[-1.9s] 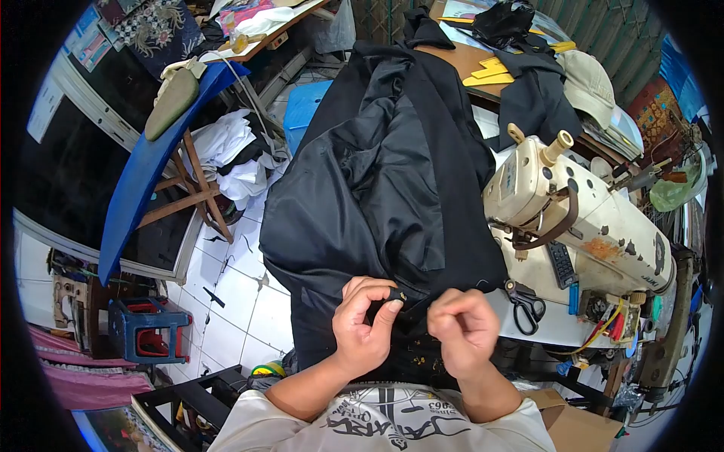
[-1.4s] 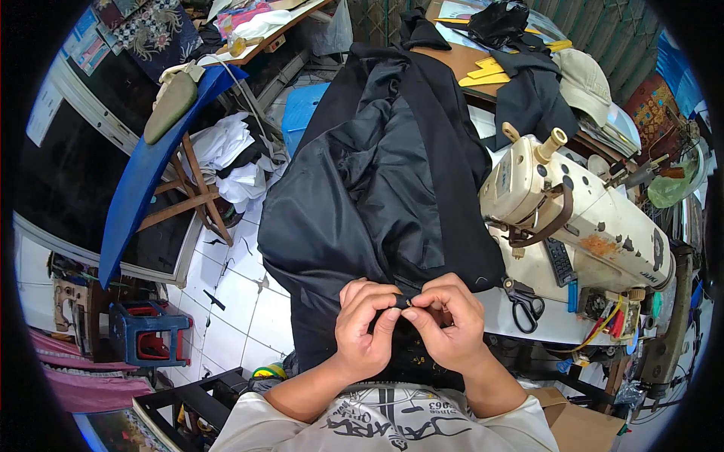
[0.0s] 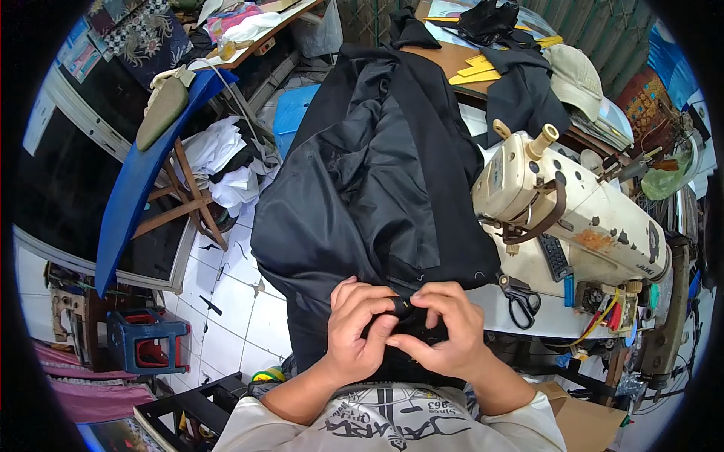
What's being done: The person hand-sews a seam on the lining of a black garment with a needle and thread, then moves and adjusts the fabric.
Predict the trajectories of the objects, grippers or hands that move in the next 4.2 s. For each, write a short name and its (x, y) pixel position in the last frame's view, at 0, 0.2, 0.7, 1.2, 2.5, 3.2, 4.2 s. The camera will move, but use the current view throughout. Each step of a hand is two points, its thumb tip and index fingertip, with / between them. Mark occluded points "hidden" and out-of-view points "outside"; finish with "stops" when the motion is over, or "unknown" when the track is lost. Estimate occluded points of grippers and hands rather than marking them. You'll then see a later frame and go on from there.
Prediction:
black lined jacket: (373, 190) (371, 189) (375, 187) (378, 185) (385, 175) stops
left hand: (394, 315)/(392, 310) (391, 326)/(394, 308) (409, 312)/(405, 292) (400, 299)/(406, 285) (407, 270)/(407, 257) (406, 275)/(407, 262) (418, 272)/(411, 262)
right hand: (395, 332)/(418, 302) (391, 324)/(409, 299) (426, 302)/(412, 303) (425, 290)/(412, 295) (426, 263)/(414, 265) (430, 262)/(418, 266) (426, 269)/(415, 267)

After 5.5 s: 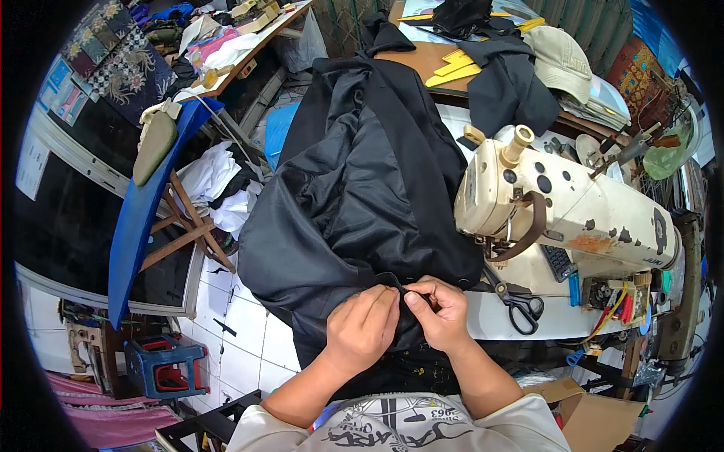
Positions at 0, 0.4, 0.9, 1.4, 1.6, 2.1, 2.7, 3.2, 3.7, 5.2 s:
black lined jacket: (360, 203) (358, 205) (360, 205) (360, 206) (359, 206) (360, 206) (358, 207) (325, 221) (314, 229) (329, 277)
small white label: hidden hidden hidden hidden hidden hidden hidden (522, 254) (449, 345) (348, 394)
left hand: (391, 297)/(392, 292) (397, 348)/(392, 355) (396, 305)/(399, 286) (394, 301)/(398, 287) (394, 299)/(395, 288) (395, 301)/(394, 294) (386, 330)/(382, 321) (289, 295)/(280, 293) (286, 300)/(293, 311) (198, 346)/(199, 315)
right hand: (406, 297)/(404, 290) (408, 293)/(402, 289) (414, 298)/(407, 295) (415, 300)/(407, 297) (414, 298)/(407, 296) (411, 297)/(406, 293) (412, 296)/(406, 292) (514, 280)/(507, 263) (443, 365)/(440, 342) (386, 385)/(379, 374)

